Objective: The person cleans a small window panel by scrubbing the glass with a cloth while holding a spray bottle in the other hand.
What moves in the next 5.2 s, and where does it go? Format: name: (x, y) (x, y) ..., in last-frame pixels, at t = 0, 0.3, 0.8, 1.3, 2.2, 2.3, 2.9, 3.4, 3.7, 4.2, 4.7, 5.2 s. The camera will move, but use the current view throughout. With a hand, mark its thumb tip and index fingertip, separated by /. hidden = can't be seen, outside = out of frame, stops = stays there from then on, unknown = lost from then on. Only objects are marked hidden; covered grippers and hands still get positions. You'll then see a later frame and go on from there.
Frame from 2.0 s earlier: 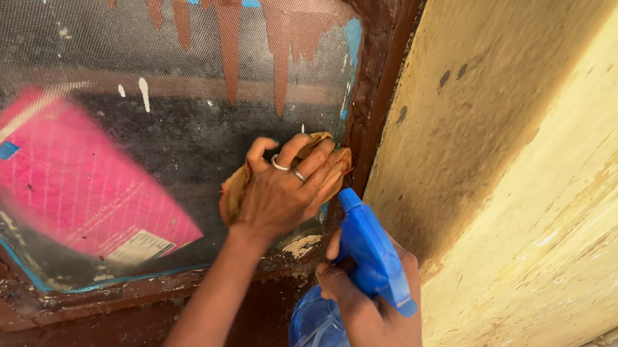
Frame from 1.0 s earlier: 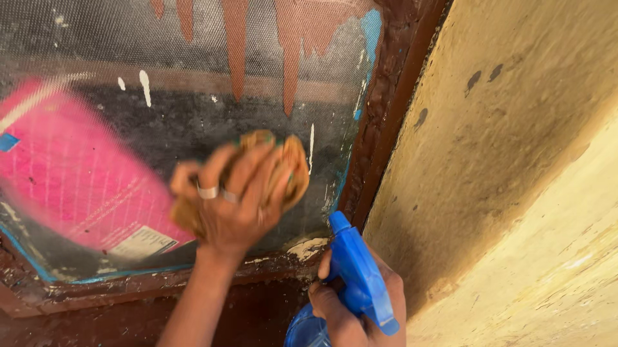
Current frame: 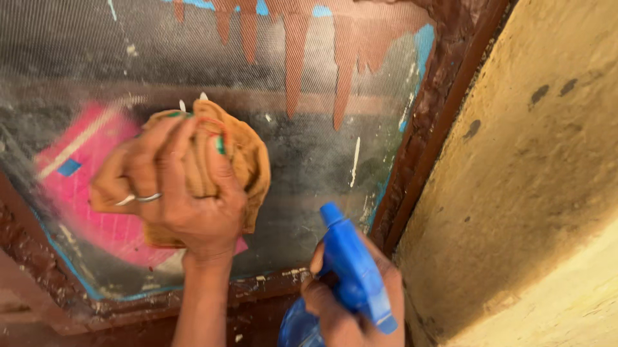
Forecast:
orange-brown cloth: (208, 172) (210, 240) (130, 225) (54, 210) (35, 192) outside outside outside (93, 140) (146, 114) (201, 113) (253, 108)
blue spray bottle: (343, 287) (322, 289) (246, 313) (187, 338) (147, 304) (142, 302) (159, 295) (183, 298) (210, 300) (271, 287) (303, 296) (324, 301)
left hand: (225, 156)/(207, 140) (227, 216)/(212, 209) (140, 202)/(122, 189) (33, 188)/(18, 162) (35, 152)/(23, 129) outside outside (7, 69)/outside (132, 105)/(115, 87) (172, 75)/(153, 65) (226, 93)/(211, 68) (283, 78)/(271, 62)
right hand: (315, 287)/(319, 269) (290, 289)/(298, 271) (229, 323)/(229, 308) (165, 342)/(160, 327) (124, 309)/(125, 296) (120, 309)/(120, 293) (133, 301)/(135, 287) (152, 303)/(154, 288) (179, 302)/(184, 288) (236, 295)/(246, 278) (259, 296)/(286, 236) (286, 299)/(293, 281)

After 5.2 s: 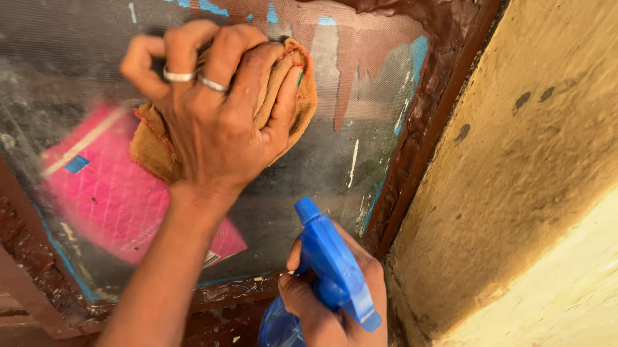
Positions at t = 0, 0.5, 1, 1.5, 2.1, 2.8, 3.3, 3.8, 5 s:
orange-brown cloth: (259, 108) (273, 138) (281, 158) (306, 161) (309, 153) (294, 135) (266, 151) (216, 164) (107, 154)
blue spray bottle: (325, 284) (356, 281) (376, 279) (380, 286) (383, 278) (387, 270) (369, 269) (333, 277) (227, 282)
left hand: (286, 81)/(275, 67) (326, 126)/(331, 110) (351, 167)/(349, 148) (382, 177)/(374, 160) (386, 171)/(382, 148) (361, 153)/(362, 138) (331, 139)/(322, 118) (247, 133)/(228, 120) (97, 109)/(73, 92)
right hand: (290, 285)/(296, 267) (316, 275)/(326, 258) (339, 273)/(350, 239) (342, 281)/(347, 258) (345, 270)/(352, 250) (356, 265)/(362, 248) (338, 264)/(343, 252) (301, 274)/(307, 262) (195, 281)/(200, 271)

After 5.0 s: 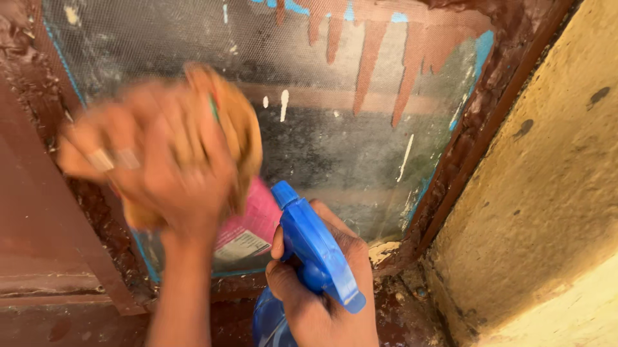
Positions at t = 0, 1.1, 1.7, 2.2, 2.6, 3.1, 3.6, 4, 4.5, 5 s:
orange-brown cloth: (198, 149) (139, 182) (160, 204) (219, 212) (221, 155) (258, 144) (295, 162) (314, 218) (337, 195) (366, 174)
blue spray bottle: (307, 270) (256, 279) (266, 278) (303, 276) (341, 276) (364, 274) (387, 268) (410, 268) (419, 270) (441, 266)
left hand: (193, 109)/(175, 93) (124, 143)/(105, 131) (155, 174)/(142, 154) (216, 174)/(198, 163) (226, 116)/(217, 103) (277, 120)/(260, 106) (320, 131)/(304, 119) (338, 195)/(327, 191) (371, 173)/(360, 159) (399, 152)/(387, 140)
right hand: (276, 268)/(284, 259) (230, 282)/(232, 272) (242, 278)/(244, 263) (271, 274)/(282, 265) (307, 271)/(313, 254) (323, 263)/(331, 245) (351, 258)/(357, 238) (375, 255)/(382, 242) (382, 254)/(394, 245) (405, 251)/(416, 245)

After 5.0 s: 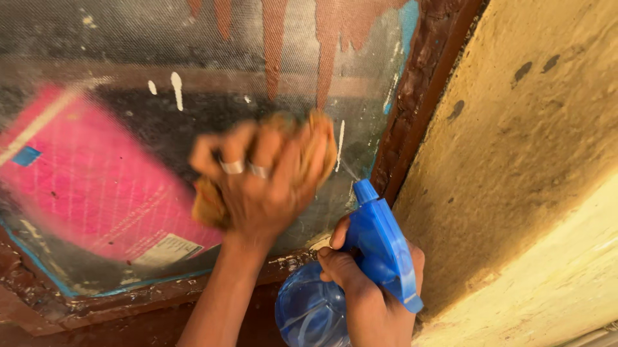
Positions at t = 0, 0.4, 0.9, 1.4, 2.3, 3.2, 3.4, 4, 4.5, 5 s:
orange-brown cloth: (278, 166) (293, 159) (304, 186) (325, 191) hidden (289, 114) (255, 86) (182, 86) (124, 87) (84, 94)
blue spray bottle: (363, 264) (385, 259) (405, 255) (419, 262) (411, 252) (399, 237) (390, 246) (357, 247) (324, 262) (276, 247)
left hand: (315, 139)/(298, 126) (337, 144)/(327, 124) (356, 164)/(353, 149) (377, 165)/(373, 145) unknown
right hand: (326, 250)/(337, 242) (350, 241)/(363, 232) (365, 240)/(376, 232) (375, 245)/(385, 232) (373, 239)/(382, 219) (360, 229)/(370, 213) (351, 232)/(359, 216) (316, 237)/(323, 222) (281, 253)/(289, 237) (231, 245)/(237, 227)

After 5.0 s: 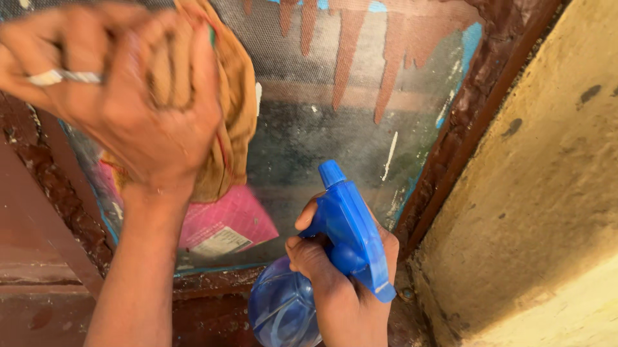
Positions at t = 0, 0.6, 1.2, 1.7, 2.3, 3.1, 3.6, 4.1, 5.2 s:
orange-brown cloth: (185, 101) (87, 85) (59, 88) (61, 133) (120, 152) (205, 133) (261, 134) (306, 163) (358, 186)
blue spray bottle: (339, 253) (288, 268) (250, 267) (242, 267) (263, 268) (318, 271) (357, 269) (384, 269) (445, 265)
left hand: (201, 81)/(181, 63) (101, 65)/(71, 38) (28, 33)/outside (41, 65)/(10, 49) (144, 99)/(110, 78) (243, 108)/(219, 97) (286, 101)/(267, 87) (345, 140)/(324, 126) (396, 164)/(381, 148)
right hand: (297, 246)/(304, 230) (249, 261)/(254, 243) (217, 260)/(220, 243) (203, 262)/(209, 243) (226, 262)/(232, 244) (281, 260)/(288, 241) (319, 259)/(325, 241) (345, 259)/(353, 243) (411, 252)/(420, 236)

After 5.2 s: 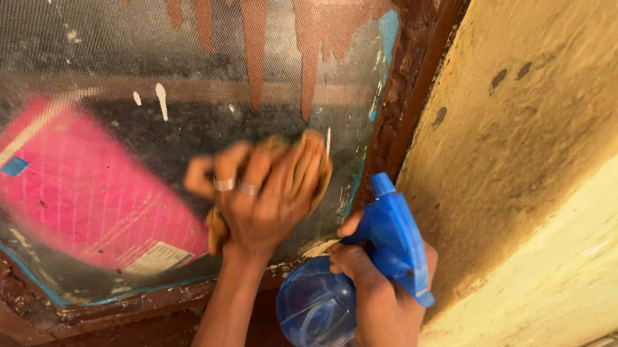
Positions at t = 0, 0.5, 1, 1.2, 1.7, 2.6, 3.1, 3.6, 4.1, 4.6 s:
orange-brown cloth: (282, 185) (300, 206) (306, 184) (315, 152) (304, 170) (288, 99) (250, 123) (184, 97) (139, 119) (116, 187)
blue spray bottle: (375, 258) (380, 255) (389, 263) (396, 260) (393, 254) (366, 261) (369, 254) (337, 259) (292, 277) (261, 281)
left hand: (321, 158)/(301, 143) (348, 192)/(340, 171) (355, 154)/(348, 140) (360, 119)/(358, 104) (351, 137)/(348, 118) (313, 43)/(292, 18) (263, 74)/(244, 58) (200, 62)/(164, 43) (120, 73)/(85, 48) (104, 121)/(61, 112)
right hand: (341, 249)/(349, 230) (347, 247)/(354, 227) (354, 252)/(363, 234) (361, 249)/(369, 229) (358, 242)/(361, 222) (337, 256)/(337, 229) (328, 246)/(333, 229) (295, 256)/(299, 230) (249, 278)/(251, 251) (221, 280)/(221, 255)

